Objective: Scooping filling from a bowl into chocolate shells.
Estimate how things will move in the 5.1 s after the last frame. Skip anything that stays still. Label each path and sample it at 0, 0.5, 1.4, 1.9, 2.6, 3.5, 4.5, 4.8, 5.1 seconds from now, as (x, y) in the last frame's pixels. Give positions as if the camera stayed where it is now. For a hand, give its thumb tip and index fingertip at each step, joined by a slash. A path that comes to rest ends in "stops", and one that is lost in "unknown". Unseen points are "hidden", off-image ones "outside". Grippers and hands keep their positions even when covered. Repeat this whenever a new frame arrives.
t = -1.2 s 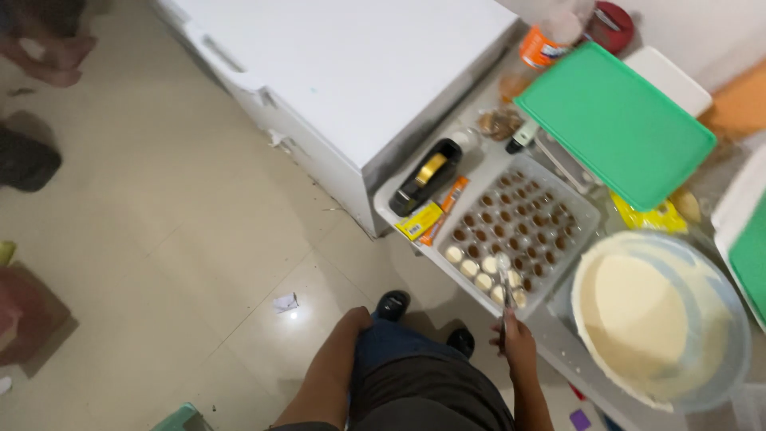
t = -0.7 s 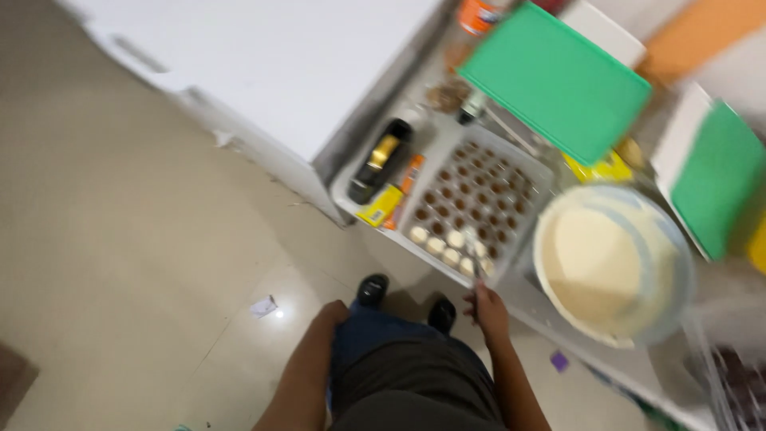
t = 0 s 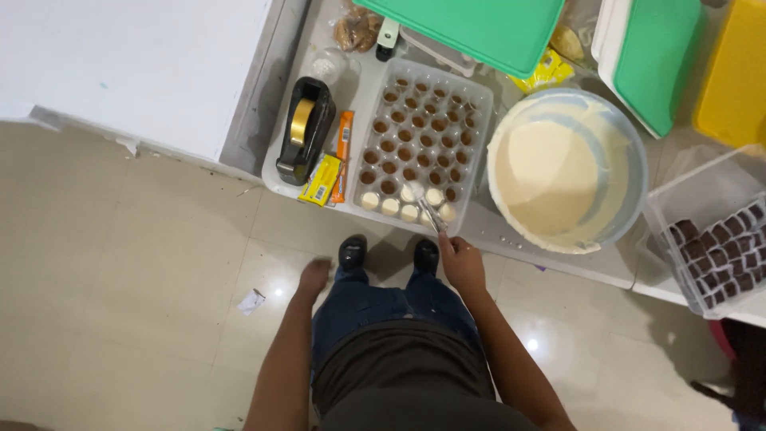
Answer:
metal cookie scoop: (433, 218) (439, 223) (492, 223) (601, 177) (586, 217) (523, 260) (516, 284) (502, 273) (495, 267)
left hand: (327, 264)/(328, 264) (347, 200)/(348, 195) (324, 283)/(322, 281) (374, 283)/(370, 281) (378, 316)/(375, 320) (336, 306)/(330, 305) (311, 294)/(309, 288) (313, 294)/(313, 286) (303, 301)/(302, 295)
right hand: (440, 235)/(446, 246) (443, 237)/(450, 248) (509, 238)/(475, 243) (610, 179)/(607, 193) (611, 225)/(583, 232) (534, 277)/(506, 267) (524, 305)/(499, 287) (508, 294)/(486, 277) (503, 287)/(480, 270)

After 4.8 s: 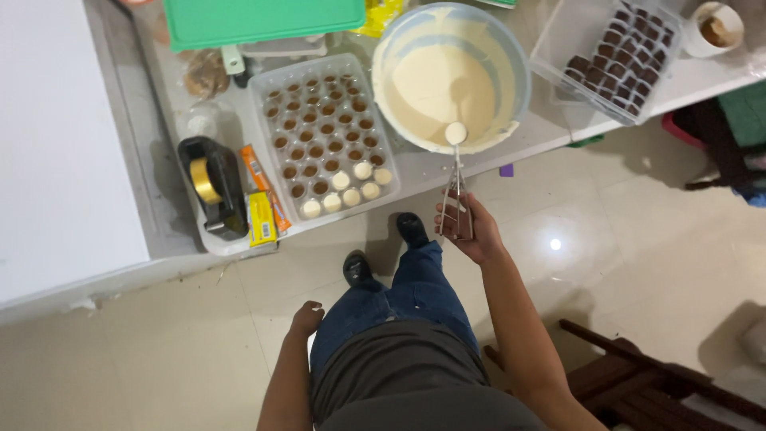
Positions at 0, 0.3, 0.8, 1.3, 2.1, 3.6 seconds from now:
metal cookie scoop: (456, 180) (446, 179) (366, 195) (344, 191) (345, 193) (350, 187)
left hand: (323, 309)/(319, 303) (318, 321)/(315, 317) (319, 319)/(315, 316) (321, 341)/(319, 341) stops
right hand: (471, 193)/(446, 192) (463, 191)/(437, 189) (381, 197)/(366, 207) (354, 203)/(362, 200) (355, 207)/(367, 203) (359, 199)/(372, 201)

